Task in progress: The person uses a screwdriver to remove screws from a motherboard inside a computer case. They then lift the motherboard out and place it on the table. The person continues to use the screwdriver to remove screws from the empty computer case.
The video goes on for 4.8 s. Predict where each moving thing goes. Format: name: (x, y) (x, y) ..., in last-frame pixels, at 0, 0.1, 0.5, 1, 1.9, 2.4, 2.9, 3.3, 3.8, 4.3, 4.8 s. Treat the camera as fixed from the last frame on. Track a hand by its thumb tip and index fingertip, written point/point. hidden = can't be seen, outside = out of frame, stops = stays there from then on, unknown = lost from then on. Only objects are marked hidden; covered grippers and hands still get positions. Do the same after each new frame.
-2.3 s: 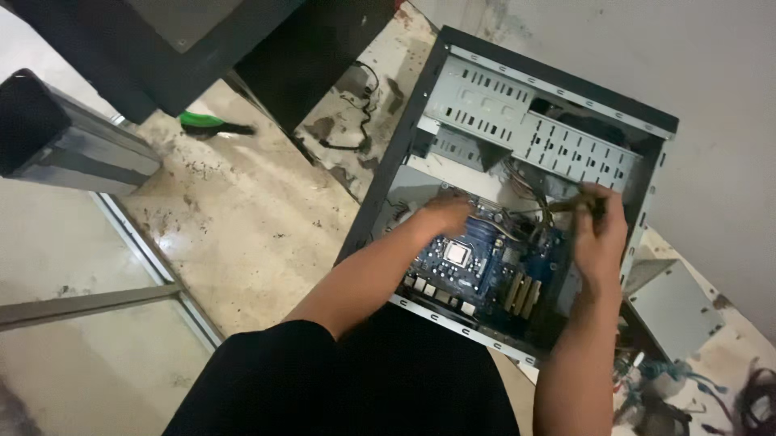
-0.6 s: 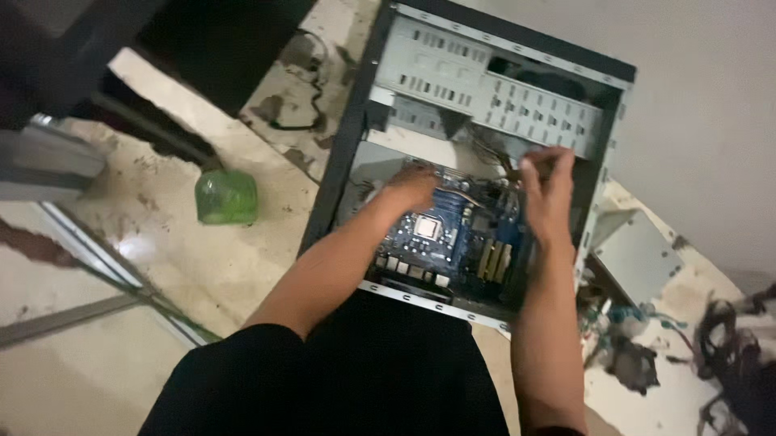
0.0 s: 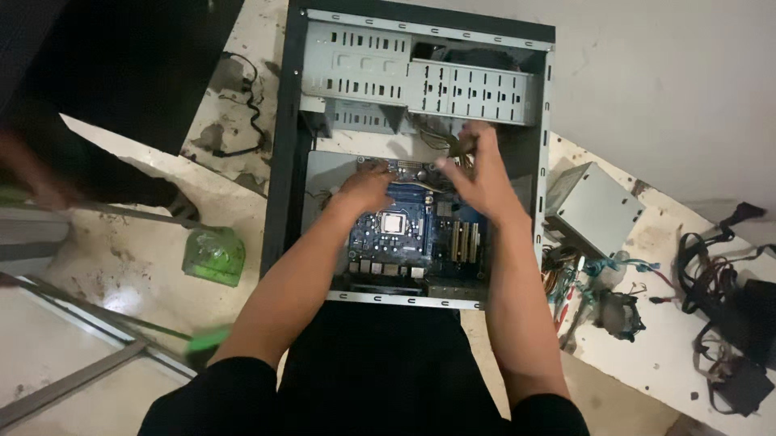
yellow-handled screwdriver: (453, 150) (455, 147) (465, 144) (477, 138) (505, 215) (533, 263) (594, 325) (555, 311) (546, 300) (568, 318) (583, 314)
left hand: (389, 198)/(394, 177) (389, 200)/(394, 177) (394, 195)/(394, 179) (402, 163)/(407, 137) (463, 220)/(462, 209) (503, 289)/(505, 282) (483, 249)/(475, 237) (401, 207)/(395, 162) (389, 185)/(392, 174) (376, 130)/(371, 129) (396, 179)/(386, 152)
right hand: (440, 164)/(463, 136) (446, 154)/(461, 129) (467, 144)/(479, 124) (493, 134)/(518, 114) (528, 239)/(504, 219) (495, 278)/(499, 264) (555, 308)/(573, 311) (531, 309)/(543, 312) (525, 301)/(541, 303) (545, 304)/(559, 313) (552, 299)/(563, 307)

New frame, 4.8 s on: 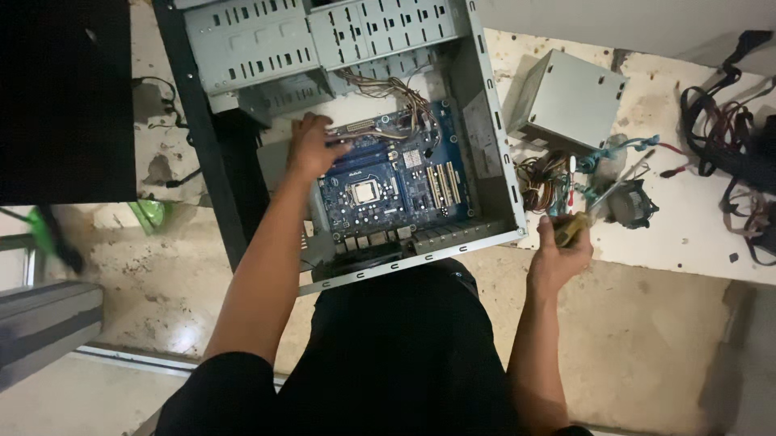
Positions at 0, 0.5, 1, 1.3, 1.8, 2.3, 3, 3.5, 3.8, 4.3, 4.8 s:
yellow-handled screwdriver: (578, 222) (551, 218) (541, 233) (545, 245) (537, 242) (556, 222) (554, 214) (556, 219) (563, 223) (486, 196) (327, 170)
left hand: (349, 147)/(330, 123) (372, 153)/(362, 123) (365, 131)/(360, 123) (361, 126)/(357, 123) (365, 129)/(360, 121) (354, 137)/(341, 118) (350, 138)/(342, 121) (354, 137)/(336, 123) (354, 137)/(336, 129) (314, 116)/(314, 84) (262, 122)/(270, 117)
right hand: (543, 216)/(556, 221) (517, 223)/(532, 220) (513, 241)/(527, 239) (513, 248)/(525, 246) (508, 249)/(516, 247) (525, 234)/(534, 226) (527, 223)/(532, 218) (526, 223)/(534, 224) (531, 228)/(538, 226) (485, 196)/(481, 205) (330, 177)/(333, 168)

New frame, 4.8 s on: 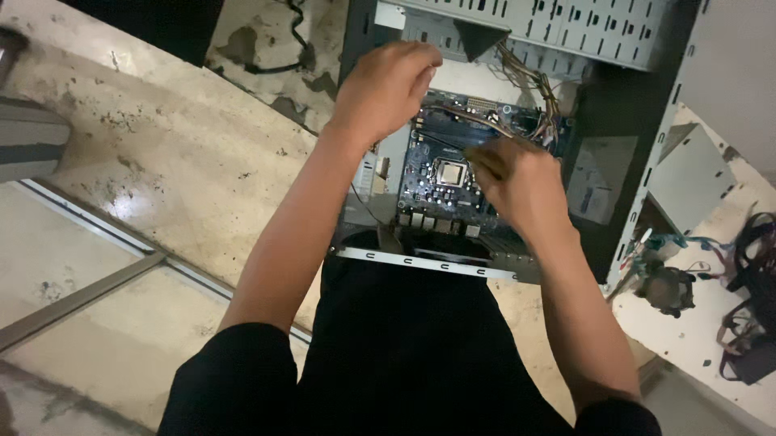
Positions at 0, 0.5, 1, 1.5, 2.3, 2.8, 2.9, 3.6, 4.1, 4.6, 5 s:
yellow-handled screwdriver: (473, 155) (462, 149) (448, 137) (455, 132) (472, 115) (493, 107) (490, 111) (454, 120) stops
right hand: (473, 164)/(479, 156) (463, 160)/(467, 158) (455, 143)/(467, 154) (447, 138)/(461, 120) (484, 111)/(499, 92) (488, 98)/(509, 80) (483, 107)/(507, 86) (445, 124)/(462, 100) (446, 121)/(463, 99) (447, 124)/(468, 104) (444, 125)/(467, 104)

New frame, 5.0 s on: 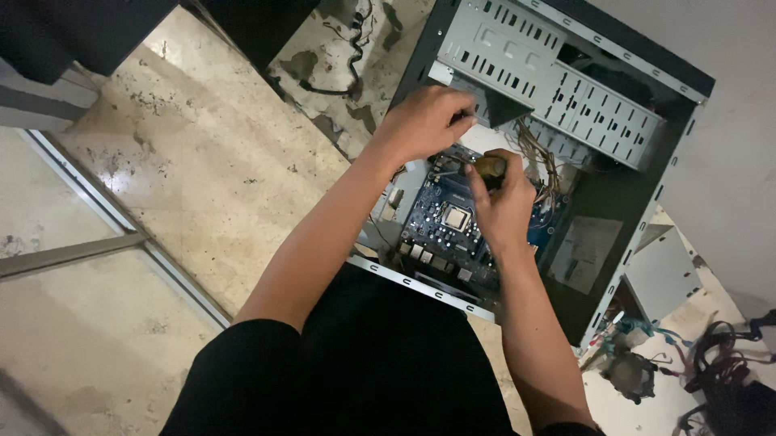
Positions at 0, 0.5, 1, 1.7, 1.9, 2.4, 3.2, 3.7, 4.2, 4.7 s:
yellow-handled screwdriver: (481, 167) (480, 167) (479, 167) (459, 165) (465, 159) (467, 164) (465, 162) (464, 157) (457, 160) (450, 156)
left hand: (470, 115)/(473, 116) (469, 113)/(471, 119) (470, 112)/(466, 124) (469, 115)/(475, 119) (462, 131)/(483, 126) (467, 167)/(482, 152) (472, 166)/(478, 140) (474, 166)/(472, 139) (476, 179)/(481, 148) (475, 174)/(472, 136)
right hand: (469, 167)/(492, 154) (466, 165)/(489, 154) (468, 166)/(490, 156) (451, 178)/(455, 159) (459, 170)/(463, 149) (458, 171)/(461, 157) (456, 169)/(455, 146) (441, 180)/(464, 149) (446, 178)/(459, 165) (439, 175)/(439, 159)

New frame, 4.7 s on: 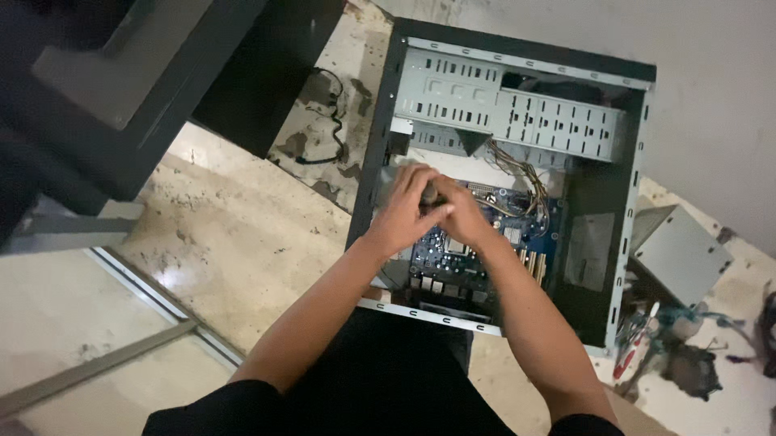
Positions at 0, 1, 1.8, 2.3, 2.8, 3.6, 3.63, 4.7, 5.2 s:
yellow-handled screwdriver: (428, 194) (443, 189) (433, 193) (437, 184) (442, 180) (440, 198) (440, 199) (438, 188) (447, 181)
left hand: (450, 205)/(440, 173) (443, 209)/(455, 178) (444, 214)/(456, 172) (436, 211)/(437, 168) (420, 200)/(434, 179) (418, 202)/(431, 184) (419, 202)/(432, 184) (417, 205)/(424, 193) (408, 202)/(415, 188)
right hand: (426, 211)/(422, 197) (441, 200)/(434, 195) (429, 204)/(429, 199) (433, 200)/(437, 200) (427, 205)/(426, 199) (440, 210)/(435, 202) (439, 210)/(432, 193) (445, 200)/(436, 183) (443, 197)/(442, 184)

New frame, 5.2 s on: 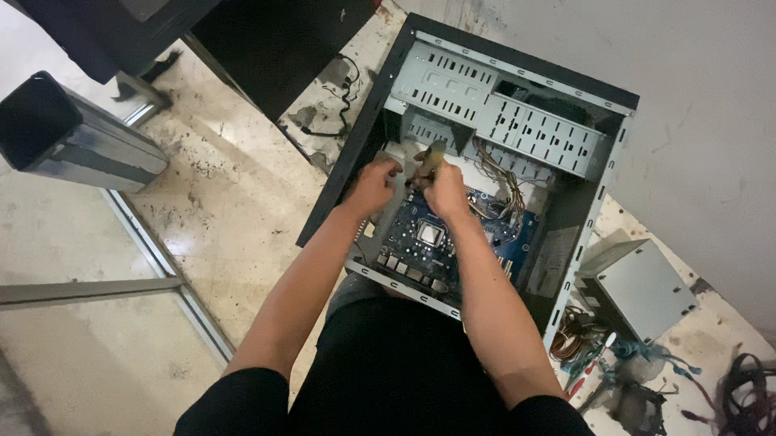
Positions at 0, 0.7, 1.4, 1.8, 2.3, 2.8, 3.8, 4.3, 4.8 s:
yellow-handled screwdriver: (428, 165) (452, 145) (441, 147) (442, 147) (444, 146) (441, 143) (438, 144) (463, 126) (439, 166)
left hand: (392, 182)/(400, 171) (410, 191)/(406, 196) (404, 191)/(407, 196) (405, 184)/(404, 192) (400, 194)/(400, 197) (404, 187)/(403, 196) (421, 193)/(413, 199) (413, 166)/(418, 168) (418, 182)/(420, 186)
right hand: (421, 179)/(423, 167) (443, 155)/(452, 153) (435, 164)/(443, 160) (439, 166)/(446, 159) (438, 166)/(450, 144) (442, 164)/(449, 143) (441, 167)/(447, 147) (451, 157)/(467, 136) (450, 196)/(460, 165)

